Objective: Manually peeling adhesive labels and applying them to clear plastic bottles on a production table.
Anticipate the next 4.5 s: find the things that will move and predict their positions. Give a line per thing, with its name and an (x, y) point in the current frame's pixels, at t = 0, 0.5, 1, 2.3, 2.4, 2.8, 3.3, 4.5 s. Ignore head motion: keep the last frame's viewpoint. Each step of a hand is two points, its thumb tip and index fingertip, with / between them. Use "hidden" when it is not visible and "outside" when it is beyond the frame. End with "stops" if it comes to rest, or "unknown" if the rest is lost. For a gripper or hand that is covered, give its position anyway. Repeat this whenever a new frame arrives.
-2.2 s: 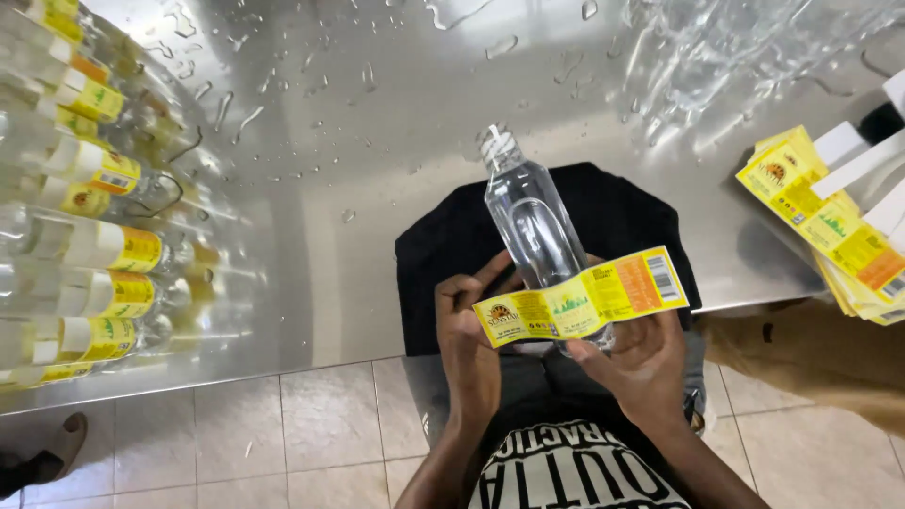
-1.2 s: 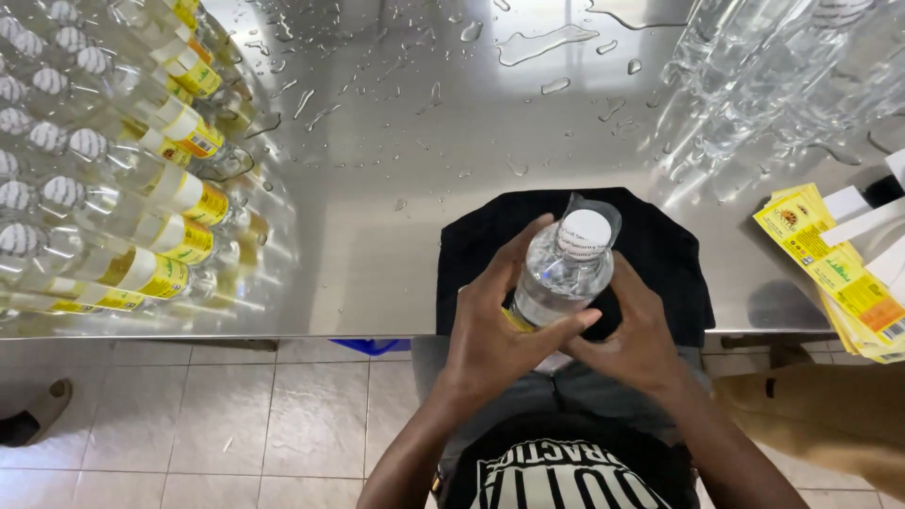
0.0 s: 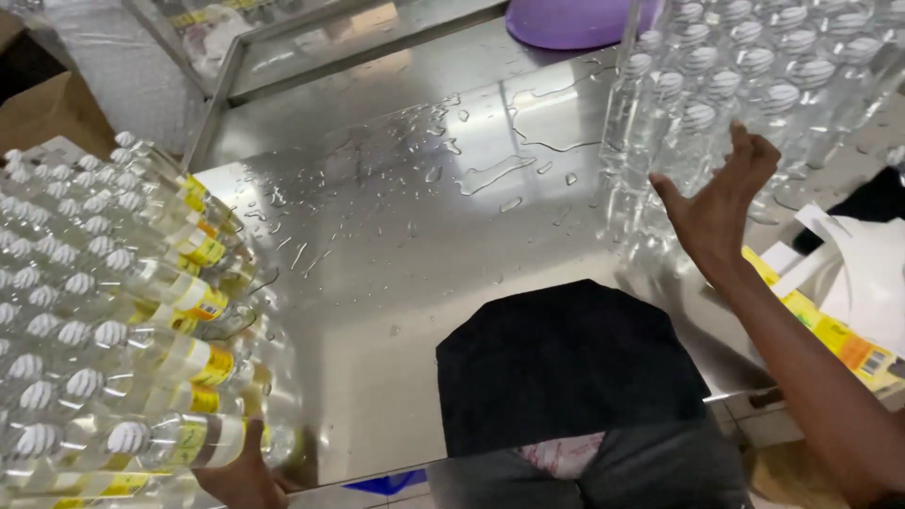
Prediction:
clear plastic bottle: (194, 440) (197, 410) stops
yellow adhesive label: (221, 440) (227, 416) stops
clear plastic bottle: (686, 163) (664, 204) (556, 328) (560, 349) stops
yellow adhesive label: (817, 322) (817, 322) (817, 322) (809, 310) (819, 309) (654, 374) (631, 415) (626, 395)
white label backing paper: hidden hidden hidden hidden hidden (652, 376) (632, 417) (626, 397)
left hand: (261, 415)/(211, 426) (289, 381)/(223, 420) (533, 284)/(503, 256) (567, 346)/(568, 337) (580, 352)/(579, 338) (593, 371)/(587, 355) (594, 390)/(580, 382) (598, 411)/(595, 393)
right hand: (652, 173)/(727, 127) (626, 223)/(696, 164) (542, 376)/(571, 284) (765, 304)/(763, 303) (769, 302)/(766, 301) (644, 367)/(650, 346) (606, 413)/(594, 378) (623, 413)/(636, 378)

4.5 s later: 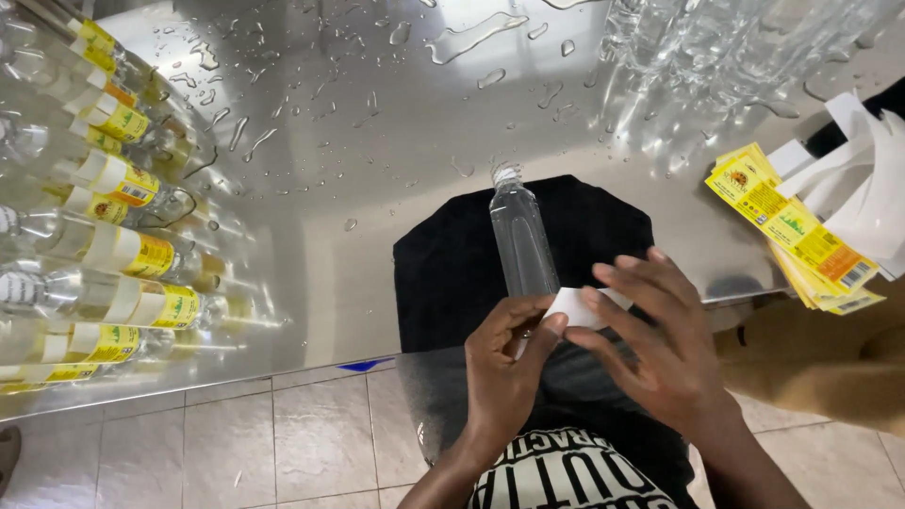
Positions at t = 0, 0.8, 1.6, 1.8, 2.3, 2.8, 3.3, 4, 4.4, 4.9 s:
yellow adhesive label: (587, 307) (600, 310) (452, 363) (394, 416) (440, 399) (400, 427) (460, 408) (544, 289) (538, 274) (534, 276)
white label backing paper: (587, 307) (549, 312) (450, 418) (395, 391) (348, 368) hidden hidden hidden hidden hidden
left hand: (555, 320)/(555, 300) (497, 316)/(499, 293) (419, 459)/(451, 385) (373, 468)/(402, 390) (328, 389)/(337, 378) (355, 381)/(386, 378) (443, 387)/(445, 381) (519, 319)/(506, 305) (525, 300)/(505, 285) (521, 304)/(502, 270)
right hand: (582, 322)/(600, 289) (665, 334)/(683, 322) (500, 400)/(492, 392) (416, 443)/(405, 440) (516, 374)/(510, 357) (517, 471)/(489, 461) (574, 446)/(547, 426) (583, 295)/(590, 298) (571, 285)/(582, 270) (549, 314)/(570, 280)

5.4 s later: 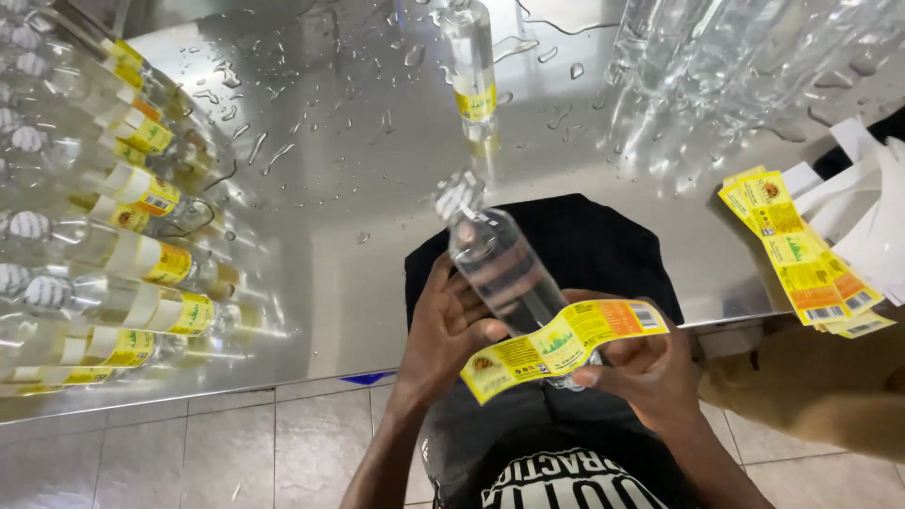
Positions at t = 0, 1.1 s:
clear plastic bottle: (512, 280) (565, 238)
yellow adhesive label: (563, 346) (497, 280)
left hand: (509, 325)/(480, 249) (514, 324)/(474, 297)
right hand: (569, 375)/(587, 315) (524, 291)/(569, 214)

